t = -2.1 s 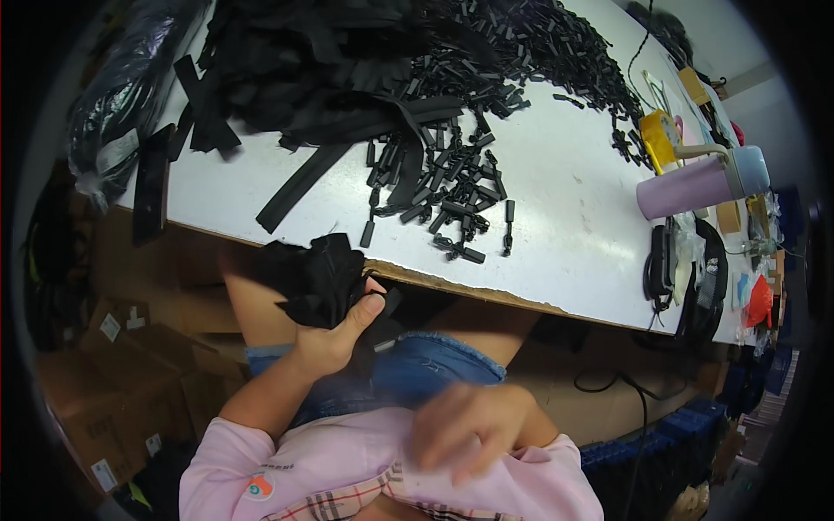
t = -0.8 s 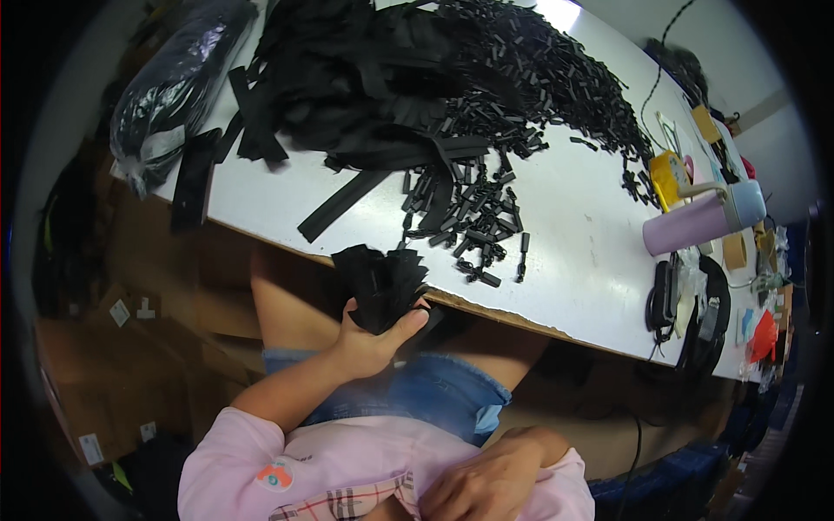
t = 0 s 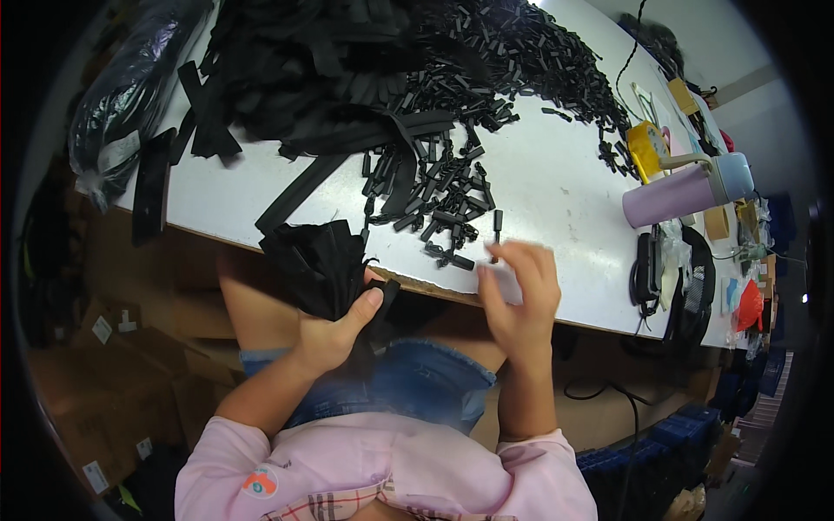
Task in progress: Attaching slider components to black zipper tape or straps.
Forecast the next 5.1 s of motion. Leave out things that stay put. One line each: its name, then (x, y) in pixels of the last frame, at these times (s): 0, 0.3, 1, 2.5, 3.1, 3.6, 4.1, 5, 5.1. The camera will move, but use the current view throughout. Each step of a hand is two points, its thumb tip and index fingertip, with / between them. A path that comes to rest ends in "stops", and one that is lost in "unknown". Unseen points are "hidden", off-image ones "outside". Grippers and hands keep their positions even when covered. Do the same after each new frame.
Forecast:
bundle of black zipper tapes: (326, 274) (336, 275) (359, 292) (346, 285) (332, 289) (354, 274) (333, 335) (338, 270) (339, 269)
black zipper slider: hidden (476, 233) (418, 285) (406, 302) (378, 346) hidden hidden hidden hidden
left hand: (376, 296)/(374, 281) (387, 298)/(385, 283) (405, 311)/(407, 291) (396, 316)/(399, 285) (385, 305)/(386, 291) (396, 323)/(392, 300) (393, 326)/(390, 319) (384, 299)/(380, 273) (384, 299)/(380, 273)
right hand: (486, 275)/(491, 262) (483, 242)/(482, 231) (424, 307)/(426, 296) (413, 318)/(411, 315) (394, 342)/(402, 325) (396, 315)/(405, 304) (409, 317)/(412, 307) (459, 265)/(466, 263) (462, 264)/(469, 263)

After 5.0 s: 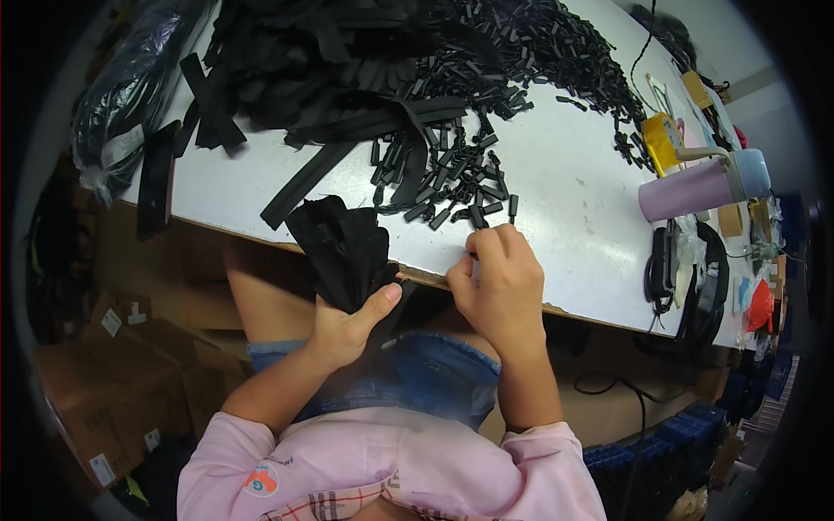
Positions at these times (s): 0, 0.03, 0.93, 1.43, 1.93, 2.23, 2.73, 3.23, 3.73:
bundle of black zipper tapes: (347, 260) (347, 260) (368, 261) (375, 269) (356, 283) (350, 298) (363, 296) (373, 287) (349, 267)
black zipper slider: (474, 258) (479, 260) (515, 263) (432, 275) (424, 258) (412, 267) (431, 292) (429, 293) (424, 281)
left hand: (394, 291)/(390, 264) (394, 291)/(390, 264) (413, 300)/(403, 260) (420, 304)/(421, 282) (423, 304)/(429, 289) (426, 315)/(424, 301) (426, 313)/(427, 280) (422, 308)/(424, 290) (411, 295)/(413, 270)
right hand: (472, 256)/(479, 255) (475, 256)/(482, 254) (512, 277)/(510, 268) (437, 300)/(438, 289) (438, 300)/(444, 290) (435, 304)/(443, 291) (437, 302)/(444, 288) (432, 303)/(436, 289) (429, 298)/(433, 287)

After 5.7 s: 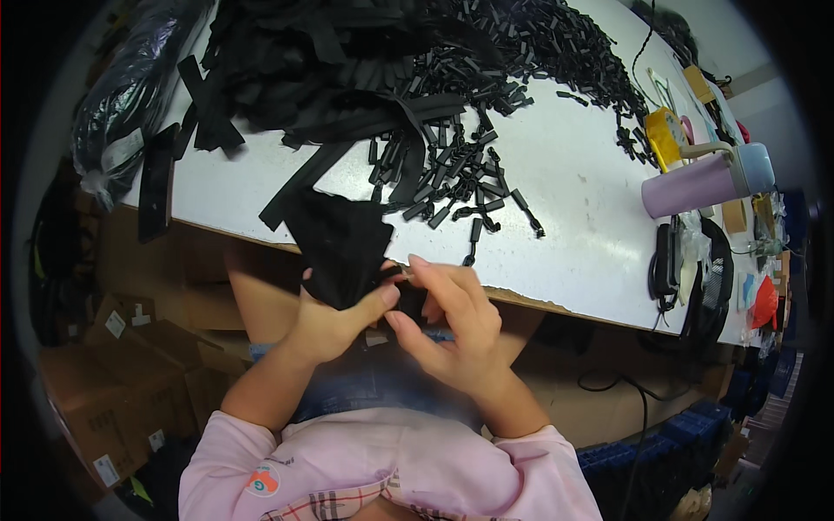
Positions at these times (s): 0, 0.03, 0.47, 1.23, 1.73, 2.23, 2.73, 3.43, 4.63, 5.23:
bundle of black zipper tapes: (341, 254) (350, 256) (343, 296) (358, 275) (375, 281) (350, 282) (359, 279) (351, 267) (377, 352) (357, 253)
black zipper slider: (474, 241) (474, 241) (474, 241) (474, 236) (431, 293) (423, 278) (426, 295) hidden hidden hidden
left hand: (392, 288)/(389, 266) (396, 295)/(394, 271) (403, 311)/(404, 276) (408, 300)/(402, 281) (421, 310)/(421, 285) (412, 303)/(413, 279) (416, 310)/(417, 289) (405, 298)/(408, 292) (414, 325)/(420, 306) (404, 285)/(395, 265)
right hand: (403, 305)/(410, 285) (405, 298)/(413, 278) (419, 307)/(423, 299) (463, 284)/(466, 268) (443, 304)/(442, 290) (427, 304)/(429, 295) (427, 305)/(431, 300) (420, 310)/(427, 299) (428, 316)/(434, 318) (466, 231)/(471, 229)

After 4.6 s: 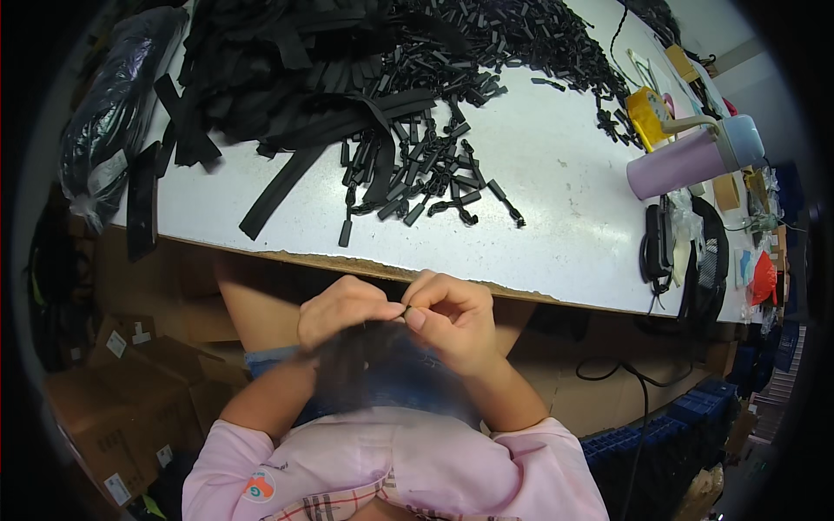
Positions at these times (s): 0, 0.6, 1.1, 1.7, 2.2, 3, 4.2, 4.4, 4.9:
bundle of black zipper tapes: (358, 354) (334, 257) (345, 275) (350, 279) (320, 277) (324, 261) (332, 266) (334, 266) (329, 273)
black zipper slider: (440, 207) (441, 203) (402, 272) (401, 284) (392, 275) (399, 278) hidden hidden hidden
left hand: (395, 324)/(398, 305) (382, 285)/(372, 266) (397, 295)/(398, 280) (395, 296)/(394, 279) (383, 294)/(381, 261) (381, 288)/(389, 262) (388, 291)/(394, 275) (387, 296)/(397, 281) (387, 292)/(395, 269)
right hand: (407, 315)/(414, 317) (443, 226)/(448, 223) (417, 290)/(413, 271) (414, 293)/(406, 277) (402, 297)/(404, 284) (411, 284)/(413, 285) (408, 288)/(414, 290) (407, 288)/(412, 287) (400, 293)/(408, 290)

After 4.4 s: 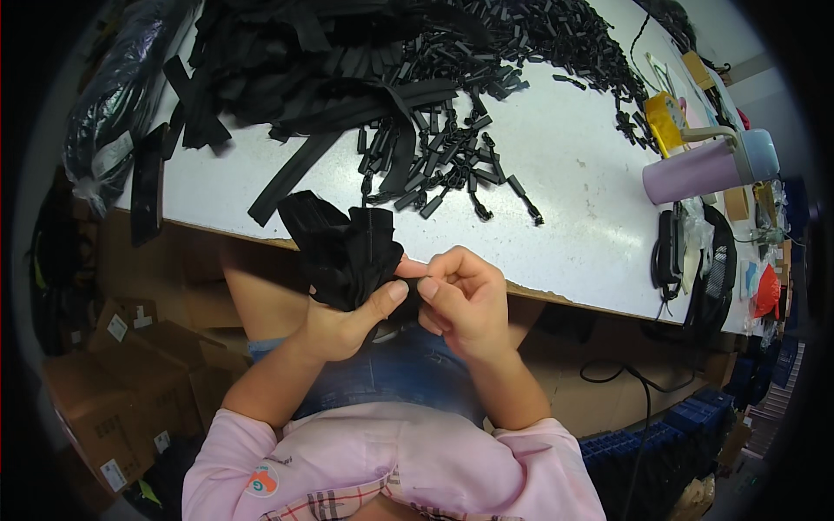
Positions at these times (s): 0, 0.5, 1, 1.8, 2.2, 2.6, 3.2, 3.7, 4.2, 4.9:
bundle of black zipper tapes: (348, 257) (343, 264) (350, 274) (320, 249) (364, 248) (347, 328) (352, 260) (345, 261) (348, 262) (346, 269)
black zipper slider: (480, 207) (480, 207) (480, 207) (480, 207) (480, 207) (480, 207) (442, 241) (417, 258) (421, 290) (421, 266)
left hand: (403, 290)/(413, 275) (402, 286)/(412, 263) (404, 293)/(412, 264) (379, 268)/(382, 266) (409, 306)/(407, 289) (411, 311)/(414, 290) (412, 288)/(411, 274) (405, 288)/(405, 264) (410, 301)/(409, 276) (405, 288)/(412, 263)
right hand: (423, 283)/(428, 282) (416, 287)/(423, 285) (418, 294)/(417, 293) (390, 337)/(389, 324) (409, 293)/(415, 277) (425, 302)/(421, 300) (455, 258)/(463, 246) (427, 287)/(432, 275) (430, 302)/(429, 295) (420, 291)/(427, 288)

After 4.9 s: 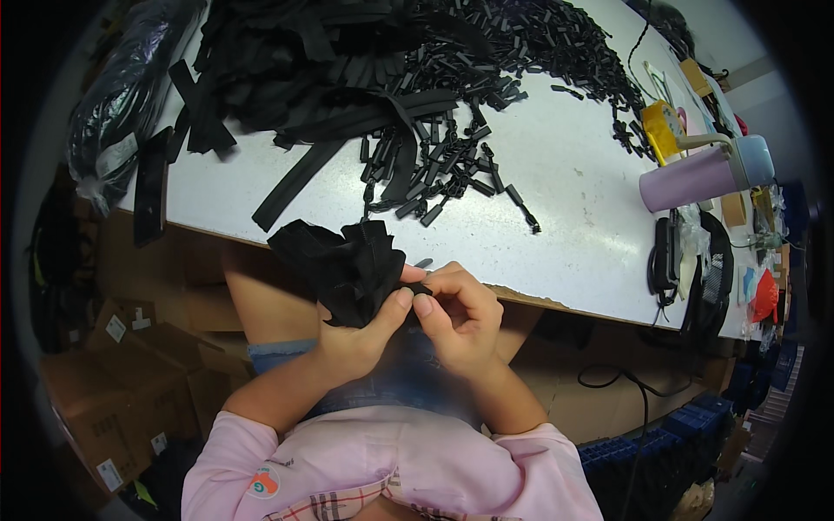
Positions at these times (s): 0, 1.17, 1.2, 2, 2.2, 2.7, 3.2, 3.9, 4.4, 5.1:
bundle of black zipper tapes: (348, 274) (370, 257) (370, 254) (367, 268) (366, 275) (353, 265) (359, 258) (367, 268) (354, 270) (359, 263)
black zipper slider: hidden hidden hidden (490, 216) (490, 216) (493, 216) (491, 216) (427, 271) (428, 258) (422, 262)
left hand: (405, 293)/(412, 269) (403, 310)/(406, 293) (403, 310)/(406, 293) (412, 298)/(407, 285) (420, 304)/(421, 291) (406, 295)/(408, 282) (408, 290)/(410, 280) (418, 296)/(419, 281) (412, 291)/(412, 267) (413, 300)/(421, 280)
right hand: (419, 296)/(426, 293) (402, 296)/(406, 274) (401, 297)/(405, 277) (442, 316)/(448, 295) (441, 310)/(443, 301) (497, 229)/(505, 219) (495, 228)/(502, 217) (442, 294)/(440, 277) (426, 294)/(433, 283) (426, 301)/(427, 297)

